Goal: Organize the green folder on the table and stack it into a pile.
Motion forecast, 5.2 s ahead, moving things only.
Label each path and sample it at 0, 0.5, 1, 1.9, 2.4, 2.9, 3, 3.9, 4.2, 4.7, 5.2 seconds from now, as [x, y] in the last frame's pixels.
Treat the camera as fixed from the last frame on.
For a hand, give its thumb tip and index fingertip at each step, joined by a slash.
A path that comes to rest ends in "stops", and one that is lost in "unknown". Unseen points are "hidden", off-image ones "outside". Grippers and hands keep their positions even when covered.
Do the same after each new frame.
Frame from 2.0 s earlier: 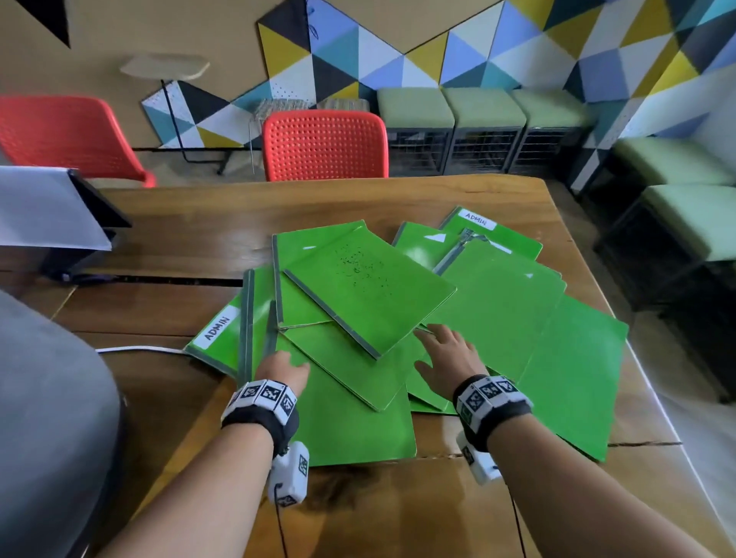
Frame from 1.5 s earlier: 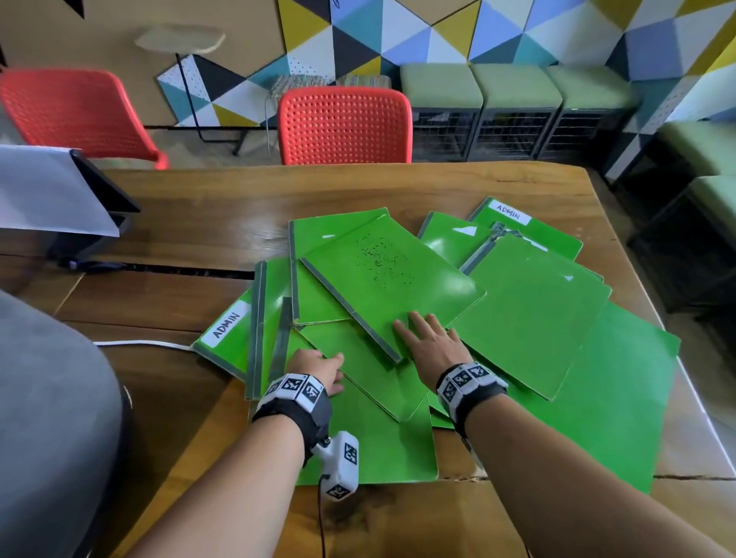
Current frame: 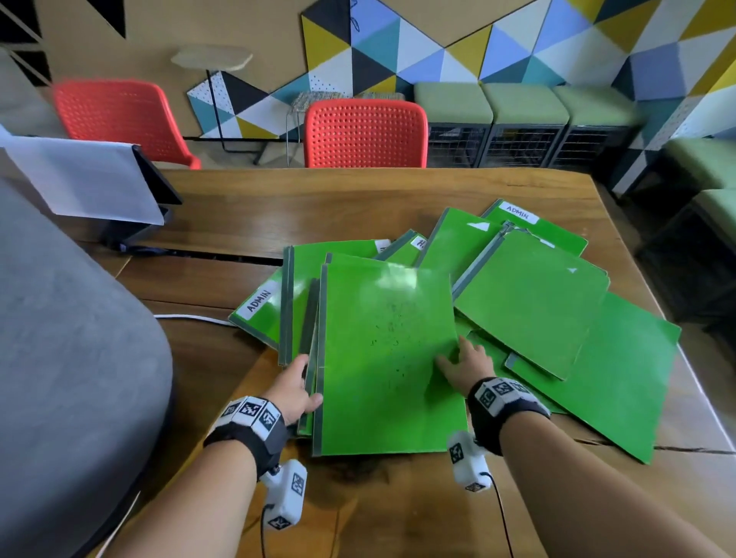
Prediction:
green folder with black speckles: [388, 357] [443, 332] [440, 334] [383, 373] [369, 314] [371, 288] [367, 305] [384, 329] [389, 326] [340, 321] hidden
pale green folder with small white mark: [531, 299] [531, 299] [531, 299] [531, 299] [531, 299] [531, 299] [531, 299] [571, 302] [532, 306] [421, 326] [396, 317]
green folder with torn label: [455, 242] [455, 242] [455, 242] [455, 242] [455, 242] [455, 242] [455, 242] [455, 242] [455, 242] [455, 242] [483, 267]
left hand: [321, 399]/[306, 355] [347, 310]/[338, 289] [351, 303]/[340, 301] [325, 375]/[296, 347] [294, 325]/[272, 300] [305, 320]/[299, 312] [317, 328]/[308, 316] [342, 331]/[310, 323] [334, 333]/[326, 297] [340, 332]/[316, 298] [345, 332]/[316, 311]
right hand: [435, 358]/[458, 340] [492, 340]/[513, 338] [496, 342]/[495, 352] [439, 371]/[451, 365] [439, 327]/[450, 305] [449, 297]/[467, 265] [447, 309]/[467, 264] [514, 345]/[489, 310] [489, 326]/[472, 299] [472, 342]/[494, 327] [500, 321]/[523, 309]

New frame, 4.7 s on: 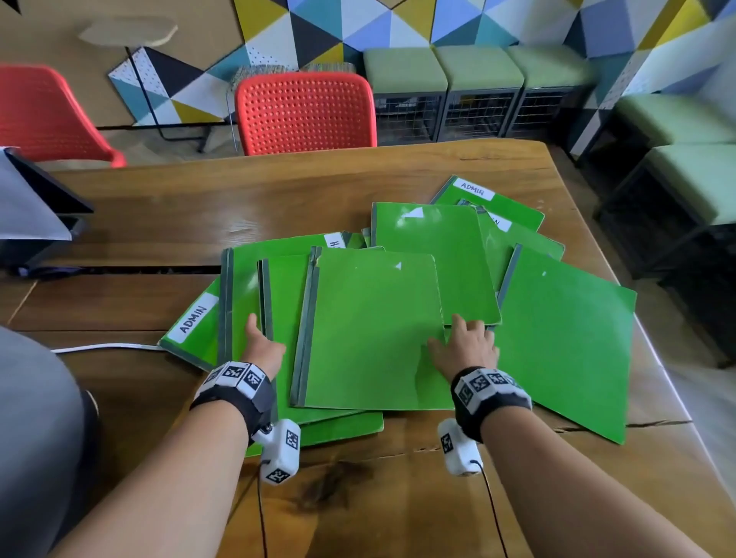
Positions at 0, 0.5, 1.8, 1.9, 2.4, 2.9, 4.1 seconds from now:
pale green folder with small white mark: [374, 329] [344, 324] [269, 327] [269, 326] hidden hidden hidden
green folder with torn label: [443, 253] [435, 260] [352, 340] [352, 340] [343, 348] [292, 383] hidden
bright green folder with white speck: [563, 339] [563, 339] [563, 339] [569, 339] [542, 325] [373, 339] [358, 326]
green folder labeled HR: [247, 282] [247, 282] [247, 282] [247, 282] [247, 282] [247, 282] [256, 316]
left hand: [284, 347]/[255, 311] [291, 346]/[257, 325] [295, 368]/[247, 352] [290, 373]/[247, 351] [282, 383]/[250, 359] [277, 358]/[258, 363] [246, 383]/[228, 352]
right hand: [429, 341]/[452, 321] [459, 312]/[482, 296] [438, 341]/[454, 330] [462, 352]/[484, 321] [477, 359]/[468, 340] [429, 349]/[438, 316] [421, 346]/[433, 320]

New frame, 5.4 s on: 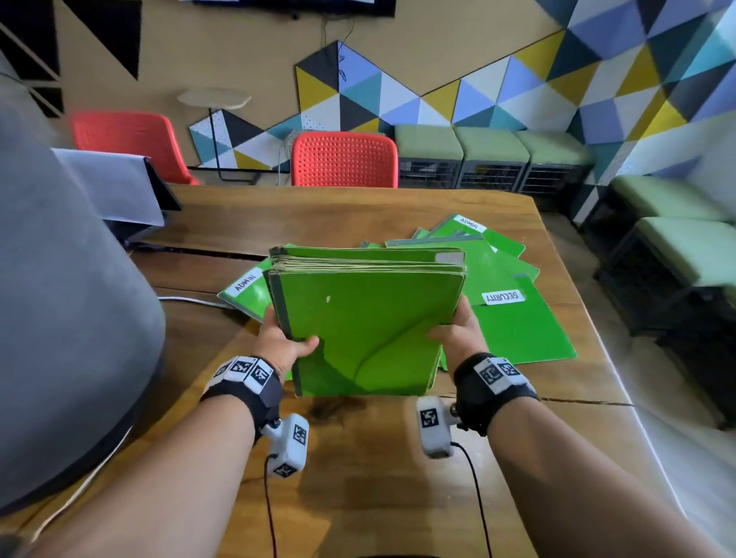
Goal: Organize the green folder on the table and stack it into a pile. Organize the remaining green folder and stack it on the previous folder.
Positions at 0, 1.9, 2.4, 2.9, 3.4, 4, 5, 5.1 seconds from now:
bright green folder with white speck: [368, 330] [303, 472] [302, 462] stops
green folder labeled SECURITY: [483, 270] [483, 270] [483, 270] [483, 270] [483, 270] [410, 304] [356, 327] [345, 314]
plain glossy green folder: [527, 328] [527, 328] [527, 328] [527, 328] [527, 328] [527, 328] [467, 337] [442, 337]
left hand: [314, 341]/[296, 312] [234, 484]/[214, 484] unknown
right hand: [427, 339]/[428, 295] [371, 482]/[381, 481] [381, 421]/[387, 425] [407, 353]/[413, 341] [415, 320]/[429, 293] [412, 351]/[413, 352] [430, 379]/[436, 346] [425, 383]/[418, 344]

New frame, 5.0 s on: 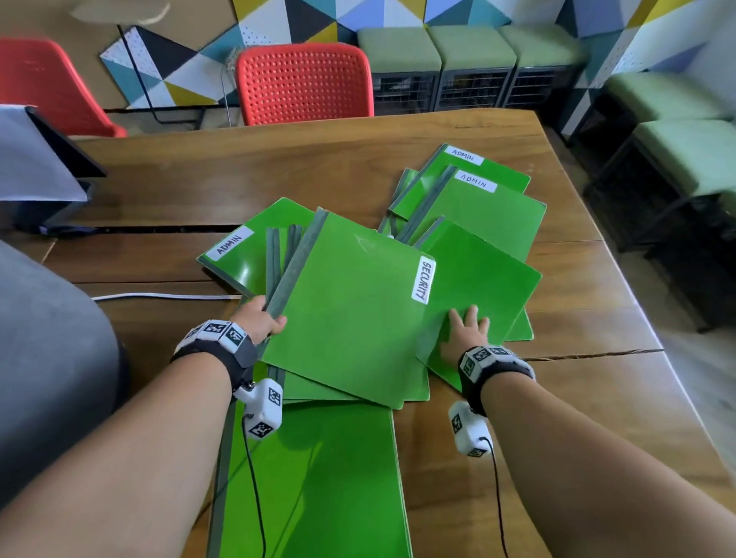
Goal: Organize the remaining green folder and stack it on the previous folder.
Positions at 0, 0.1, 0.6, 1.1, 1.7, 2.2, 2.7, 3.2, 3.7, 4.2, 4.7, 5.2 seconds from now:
green folder labeled SECURITY: [354, 305] [338, 291] [337, 298] [302, 294] [255, 303] [309, 294] [312, 280] [271, 228] [176, 215] hidden hidden hidden
plain glossy green folder: [477, 293] [450, 297] [429, 296] [415, 268] [365, 280] [385, 284] [390, 275] [359, 250] [334, 250] [324, 305] [322, 300] [326, 409]
green ADMIN folder with dark spine: [247, 251] [247, 251] [247, 251] [247, 251] [247, 251] [265, 256] [269, 259] [243, 223] hidden hidden hidden hidden
left hand: [284, 322]/[268, 316] [280, 317]/[266, 308] [289, 353]/[272, 316] [246, 335]/[225, 328] [237, 334]/[217, 314] [258, 299]/[258, 304] [276, 290]/[242, 285] [265, 246]/[253, 272] [238, 323]/[221, 292] [250, 377]/[212, 349] [236, 361]/[223, 336] [245, 449]/[208, 412]
right hand: [445, 350]/[447, 311] [440, 356]/[427, 312] [438, 336]/[464, 323] [475, 277]/[480, 254] [432, 277]/[434, 255] [435, 284]/[452, 271] [444, 278]/[458, 263] [411, 270]/[423, 252] [387, 305]/[384, 265] [383, 365]/[394, 310] [401, 345]/[405, 309] [400, 418]/[396, 405]

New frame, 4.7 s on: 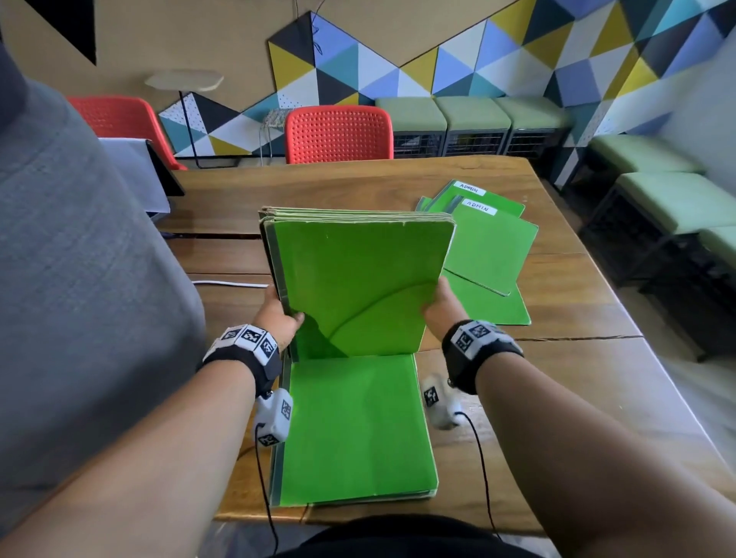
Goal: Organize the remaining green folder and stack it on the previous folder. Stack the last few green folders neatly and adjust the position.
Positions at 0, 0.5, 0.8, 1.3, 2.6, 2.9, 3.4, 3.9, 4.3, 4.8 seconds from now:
plain glossy green folder: [359, 288] [356, 385] [356, 400] [356, 410] stops
pale green folder labeled ADMIN: [489, 244] [489, 244] [489, 244] [489, 244] [481, 244] [478, 266] [471, 272] [468, 270] [476, 311] [472, 300]
bright green folder labeled ADMIN: [481, 197] [481, 197] [481, 197] [481, 197] [481, 197] [469, 208] [463, 216] [448, 212] [454, 253] [453, 231]
plain green folder with grey spine: [489, 303] [489, 303] [489, 303] [489, 303] [489, 303] [489, 303] [489, 303] [489, 303] [513, 356] [501, 350]
left hand: [301, 315]/[290, 299] [302, 388]/[270, 365] [300, 406]/[272, 393] [324, 326]/[304, 316] [434, 290]/[401, 263] [432, 299]/[416, 303] [417, 265]/[399, 253] [416, 273]/[410, 265] [430, 310]/[421, 317] [430, 289]/[407, 280]
right hand: [428, 304]/[430, 281] [425, 373]/[421, 367] [420, 391]/[414, 380] [455, 341]/[452, 324] [510, 301]/[501, 274] [507, 315]/[508, 300] [497, 299]/[526, 288] [528, 285]/[534, 277] [539, 312]/[547, 308] [519, 307]/[524, 297]

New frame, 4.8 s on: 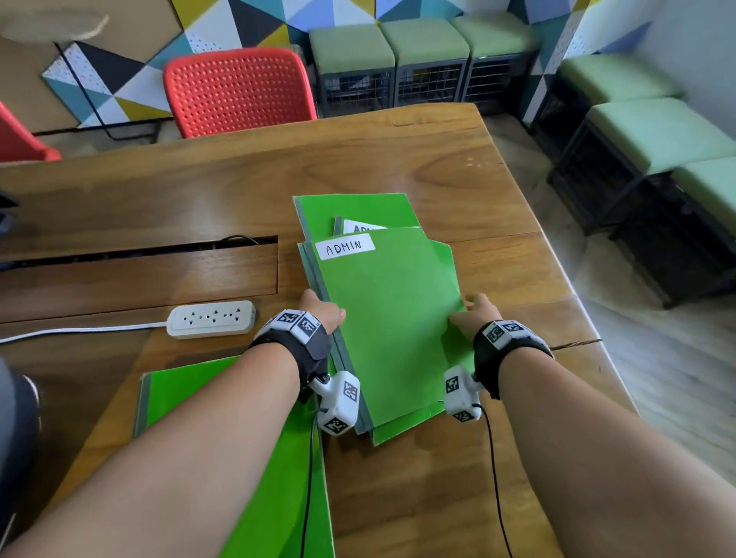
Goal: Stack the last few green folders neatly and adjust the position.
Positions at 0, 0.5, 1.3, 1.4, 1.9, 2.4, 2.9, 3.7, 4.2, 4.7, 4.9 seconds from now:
pale green folder labeled ADMIN: [391, 322] [343, 228] [315, 222] [291, 219] [179, 358] [201, 443] [195, 522] [248, 393] [264, 359] [278, 338] [301, 338]
bright green folder labeled ADMIN: [368, 228] [331, 117] hidden hidden hidden hidden hidden hidden hidden hidden hidden
left hand: [337, 313]/[312, 301] [273, 249]/[252, 227] [220, 232]/[213, 209] [186, 227]/[179, 203] [107, 362]/[92, 333] [137, 435]/[109, 411] [151, 489]/[131, 476] [198, 394]/[185, 374] [217, 383]/[201, 335] [221, 373]/[204, 340] [246, 353]/[224, 338]
right hand: [452, 321]/[462, 302] [417, 250]/[433, 225] [425, 237]/[423, 202] [409, 239]/[406, 205] [315, 346]/[308, 305] [318, 398]/[319, 377] [289, 462]/[309, 464] [333, 369]/[350, 345] [365, 366]/[364, 301] [371, 350]/[386, 326] [393, 343]/[404, 328]

